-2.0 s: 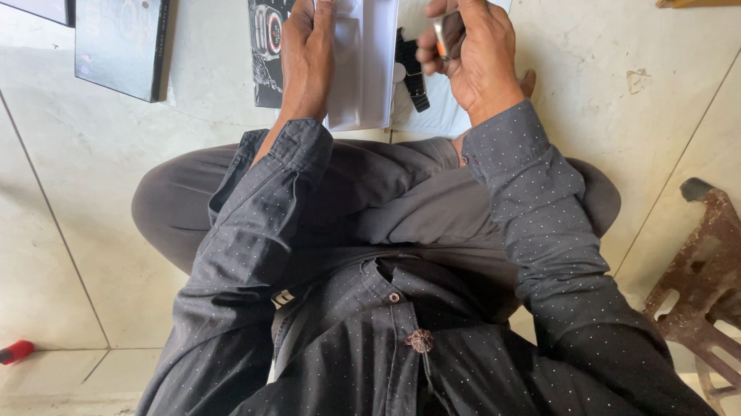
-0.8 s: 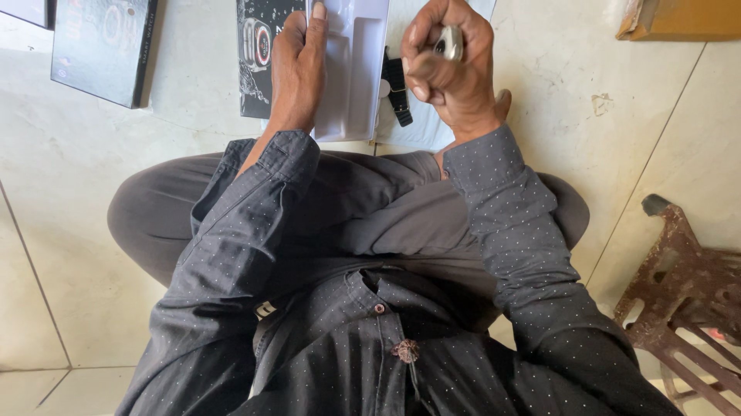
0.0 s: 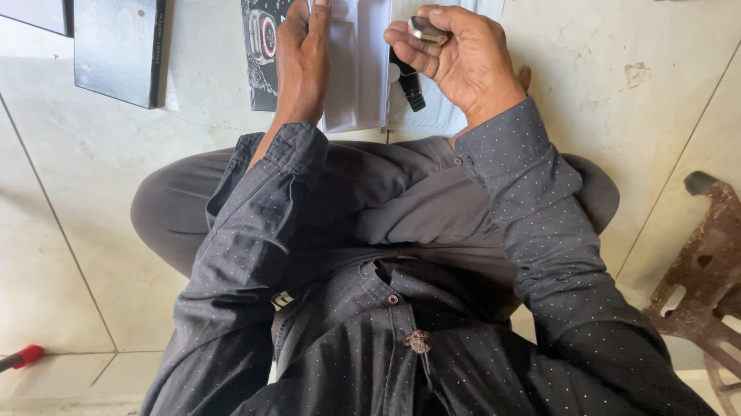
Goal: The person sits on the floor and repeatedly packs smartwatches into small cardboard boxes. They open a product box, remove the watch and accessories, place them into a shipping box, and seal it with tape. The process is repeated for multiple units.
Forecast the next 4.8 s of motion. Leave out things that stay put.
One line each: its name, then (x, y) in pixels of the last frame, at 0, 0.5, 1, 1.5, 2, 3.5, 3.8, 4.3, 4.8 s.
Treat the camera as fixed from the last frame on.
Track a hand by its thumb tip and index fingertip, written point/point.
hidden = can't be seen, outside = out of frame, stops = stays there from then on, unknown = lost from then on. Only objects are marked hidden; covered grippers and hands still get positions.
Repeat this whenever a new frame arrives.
silver smartwatch body: (427, 30) (414, 18) (379, 14) outside outside hidden hidden outside outside
white watch box tray: (355, 58) (382, 71) (387, 68) (387, 56) (390, 56) (323, 39) (328, 38) (364, 31) (373, 27)
black ribbed watch strap: (410, 83) (410, 83) (410, 83) (410, 83) (410, 83) (410, 83) (380, 78) hidden hidden
left hand: outside/(331, 28) (360, 21)/(359, 57) (362, 18)/(370, 45) (375, 27)/(354, 43) (381, 37)/(372, 27) outside outside (331, 31)/outside (345, 38)/outside
right hand: (440, 12)/(422, 21) outside (399, 6)/(411, 1) (390, 20)/(403, 16) (388, 23)/(389, 15) (418, 50)/(446, 24) (400, 76)/(416, 69) (441, 4)/outside (371, 46)/(379, 38)

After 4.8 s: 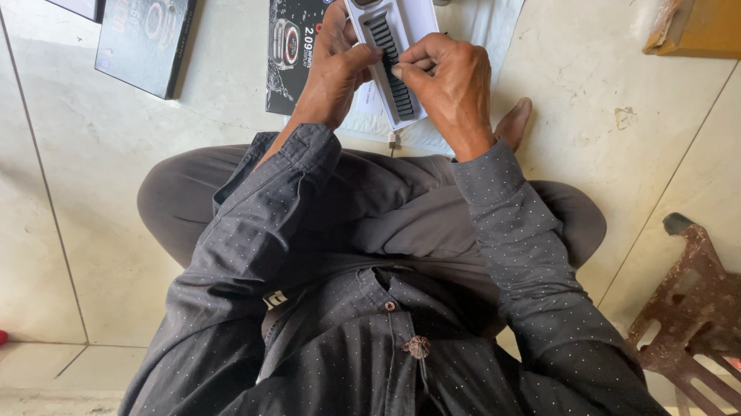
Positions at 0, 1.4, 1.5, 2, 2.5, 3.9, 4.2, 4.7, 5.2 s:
white watch box tray: (399, 49) (390, 44) (389, 44) (375, 42) (354, 46) (379, 49) (380, 50) (382, 49) (386, 47)
black ribbed watch strap: (391, 67) (376, 57) (376, 56) hidden hidden hidden hidden hidden hidden
black watch strap with buckle: hidden (394, 60) (394, 59) (358, 51) (340, 56) (369, 67) (370, 69) (371, 69) (376, 65)
white charging cable: (395, 139) (395, 139) (395, 139) (395, 139) (400, 98) (412, 42) (412, 43) (419, 40) hidden
left hand: (374, 55)/(367, 3) (361, 46)/(359, 10) (362, 46)/(359, 10) (323, 16)/(309, 13) (308, 14)/(301, 23) (353, 30)/(346, 21) (354, 31)/(344, 17) (343, 29)/(344, 19) (345, 31)/(346, 19)
right hand: (397, 65)/(405, 59) (400, 63)/(410, 55) (401, 60)/(412, 56) (436, 23)/(446, 25) (402, 103)/(420, 96) (428, 49)/(437, 44) (426, 50)/(436, 45) (438, 47)/(448, 42) (430, 39)/(439, 41)

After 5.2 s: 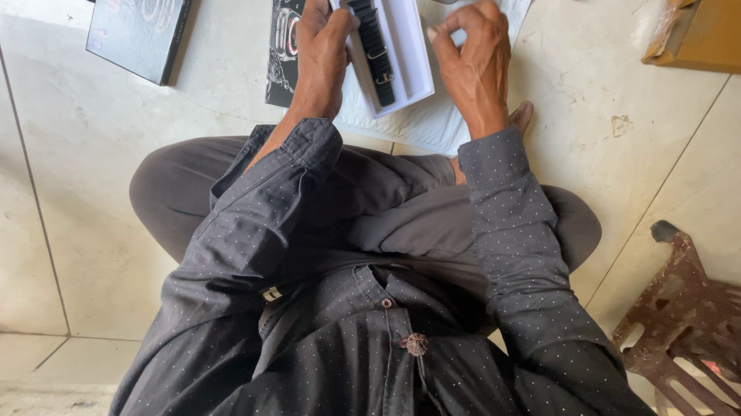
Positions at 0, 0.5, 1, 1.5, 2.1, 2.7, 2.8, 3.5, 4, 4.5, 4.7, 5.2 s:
white watch box tray: (389, 42) (398, 40) (411, 53) (411, 52) (345, 36) (384, 41) (381, 44) (355, 41) (341, 39) (355, 31) (373, 35) (379, 44)
black watch strap with buckle: (377, 59) (397, 35) (438, 27) (421, 21) (356, 20) (397, 30) (401, 42) (372, 27) (359, 24) (372, 22) (393, 34) (400, 18)
white charging cable: hidden hidden hidden hidden (420, 38) (411, 17) (391, 19) (351, 44) (336, 36) (342, 38) (363, 46) (368, 80)
white instruction leaflet: (372, 92) (372, 92) (372, 92) (372, 92) (372, 92) (372, 92) (372, 92) (372, 92) (374, 78) (426, 24) (409, 32) (365, 49)
left hand: (348, 22)/(349, 10) (374, 30)/(371, 4) (390, 37)/(384, 6) (379, 43)/(382, 10) outside (334, 3)/(340, 2) (340, 5)/(346, 2) (291, 6)/(298, 12) outside/(273, 13) outside/(310, 1) outside outside
right hand: (433, 36)/(442, 39) (403, 57)/(416, 52) (446, 42)/(454, 47) (431, 38)/(436, 36) (411, 59)/(431, 56) (423, 38)/(436, 32) (410, 42)/(425, 37) (474, 14)/(481, 16) (373, 80)/(399, 65) (456, 27)/(461, 19) (441, 34)/(444, 27) (391, 56)/(399, 51)

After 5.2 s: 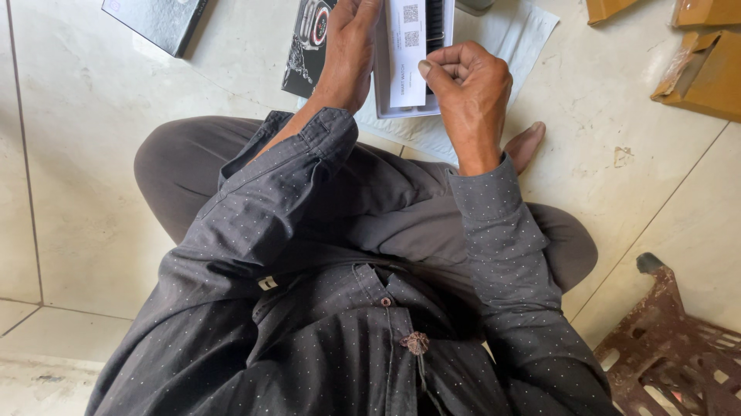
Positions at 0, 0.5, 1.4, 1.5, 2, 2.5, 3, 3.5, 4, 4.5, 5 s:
white watch box tray: (411, 49) (414, 56) (474, 64) (469, 75) (479, 68) (474, 71) hidden hidden hidden hidden hidden
black watch strap with buckle: (435, 25) (434, 82) (477, 94) (469, 105) (454, 103) (450, 109) hidden hidden hidden hidden hidden
white charging cable: (400, 82) (401, 117) (457, 47) (453, 62) hidden hidden hidden hidden hidden hidden hidden
white instruction leaflet: (408, 51) (418, 61) (489, 69) (485, 85) (492, 89) (492, 88) hidden hidden hidden hidden hidden
black ULTRA watch box lid: (308, 37) (308, 37) (332, 9) (356, 8) (529, 63) (520, 62) (508, 66) (496, 58) (443, 67) (387, 12) (385, 13)
left hand: outside (417, 21)/outside (348, 31)/outside (362, 17)/outside (481, 67)/outside (483, 68)/outside (504, 121)/(487, 3) (461, 49)/(435, 40) (406, 27)/(401, 48) outside outside
right hand: (423, 62)/(431, 58) (434, 39)/(444, 29) (489, 60)/(476, 50) (485, 65)/(470, 57) (474, 66)/(465, 59) (472, 72)/(466, 81) (505, 75)/(462, 39) (495, 58)/(478, 53) (473, 55)/(464, 63) outside outside

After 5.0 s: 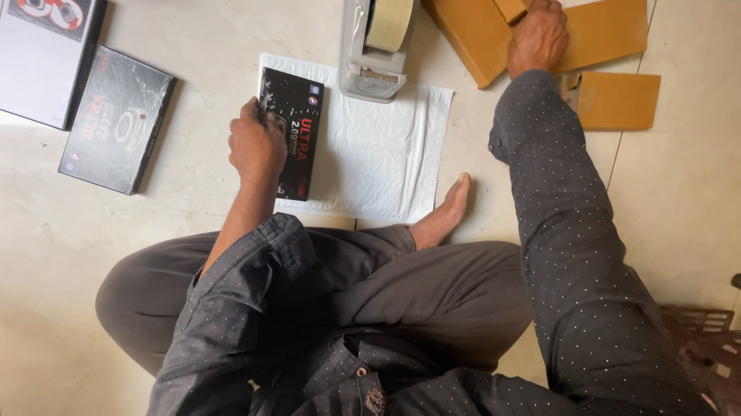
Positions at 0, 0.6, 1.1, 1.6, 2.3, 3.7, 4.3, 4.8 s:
black ULTRA watch box lid: (289, 134) (255, 157) (255, 157) (255, 157) (273, 178) (334, 195) hidden hidden
brown cardboard shipping box: (509, 9) (494, 80) (369, 221) (347, 263) (324, 273) (338, 213) (337, 191) (355, 210)
left hand: (271, 112)/(251, 100) (341, 123)/(309, 71) (356, 205)/(352, 150) (330, 229)/(330, 222) (290, 242)/(303, 234) (300, 145)/(314, 146) (290, 125)/(306, 130) (335, 144)/(331, 139)
right hand: (535, 19)/(537, 6) (523, 44)/(548, 70) (390, 141)/(399, 150) (356, 137)/(353, 137) (301, 150)/(279, 112) (357, 173)/(355, 141) (356, 152)/(362, 121) (379, 121)/(372, 123)

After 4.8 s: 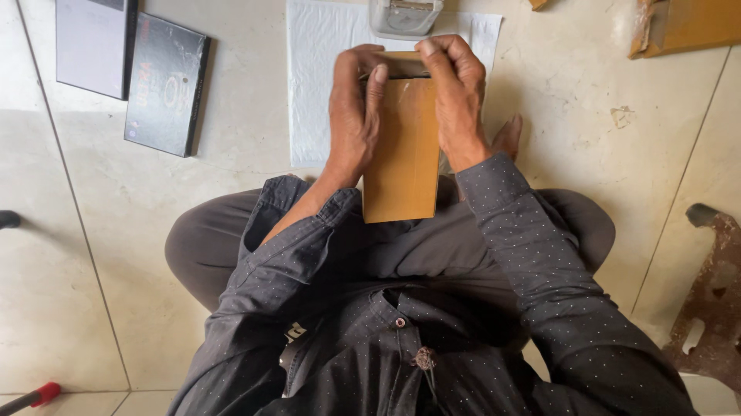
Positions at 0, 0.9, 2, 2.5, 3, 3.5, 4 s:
brown cardboard shipping box: (401, 141) (400, 157) (397, 170) (390, 159) (382, 135) (383, 126) (388, 130)
strip of clear tape: hidden hidden hidden hidden hidden outside (400, 36)
left hand: (384, 64)/(379, 63) (376, 70)/(375, 86) (391, 91)/(370, 114) (408, 100)/(389, 81) (401, 84)/(385, 65) (400, 72)/(383, 45) (397, 78)/(384, 50)
right hand: (429, 44)/(421, 48) (415, 78)/(411, 83) (397, 97)/(397, 106) (406, 74)/(408, 83) outside outside (406, 26)/(406, 38)

